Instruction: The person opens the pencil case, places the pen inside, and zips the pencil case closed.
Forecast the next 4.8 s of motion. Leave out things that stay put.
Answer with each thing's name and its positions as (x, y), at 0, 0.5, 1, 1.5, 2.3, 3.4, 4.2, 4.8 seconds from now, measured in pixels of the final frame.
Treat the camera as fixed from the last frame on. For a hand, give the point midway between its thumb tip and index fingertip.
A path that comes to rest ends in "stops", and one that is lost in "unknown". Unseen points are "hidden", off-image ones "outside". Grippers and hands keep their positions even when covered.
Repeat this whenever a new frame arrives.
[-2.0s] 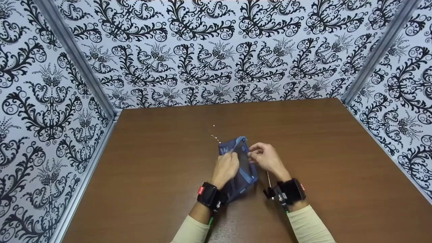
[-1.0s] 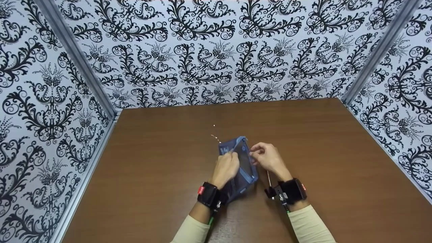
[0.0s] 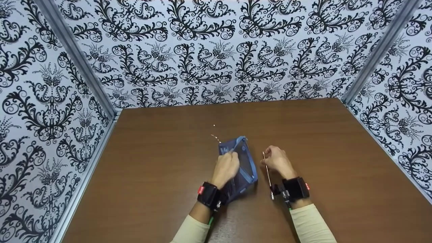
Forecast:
red and white pencil: (269, 176) (269, 176) (270, 176) (267, 167) (268, 150) (255, 151) (246, 160) (244, 164)
right hand: (266, 161) (271, 168) (269, 169) (268, 158) (274, 143) (260, 147) (251, 154) (249, 156)

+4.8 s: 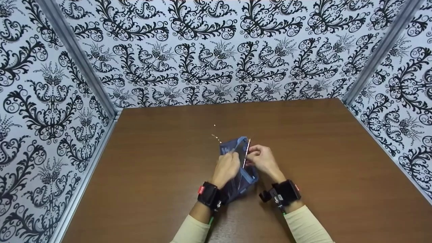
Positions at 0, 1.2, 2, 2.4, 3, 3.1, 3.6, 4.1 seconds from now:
blue mesh zip pencil case: (240, 170) (239, 170) (236, 168) (235, 166) (237, 155) (239, 154) (250, 155) (256, 157)
red and white pencil: (244, 164) (238, 174) hidden hidden hidden hidden hidden hidden
left hand: (238, 153) (237, 160) (234, 157) (233, 154) (224, 145) (222, 145) (220, 144) (229, 145)
right hand: (249, 156) (246, 161) (246, 178) (249, 179) (258, 161) (262, 159) (282, 158) (290, 156)

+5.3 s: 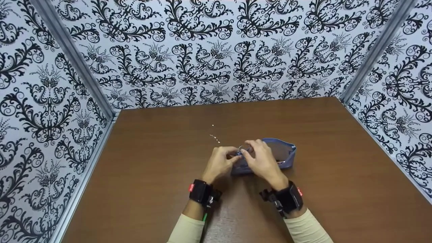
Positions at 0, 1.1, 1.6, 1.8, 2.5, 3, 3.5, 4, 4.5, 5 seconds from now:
blue mesh zip pencil case: (264, 157) (266, 158) (267, 158) (267, 158) (265, 159) (263, 159) (260, 161) (258, 161) (256, 160) (253, 160)
left hand: (243, 157) (244, 159) (244, 159) (244, 160) (243, 160) (240, 158) (236, 157) (233, 157) (232, 156) (228, 155)
right hand: (244, 149) (244, 153) (245, 153) (246, 154) (253, 153) (256, 152) (261, 150) (265, 150) (271, 149) (277, 147)

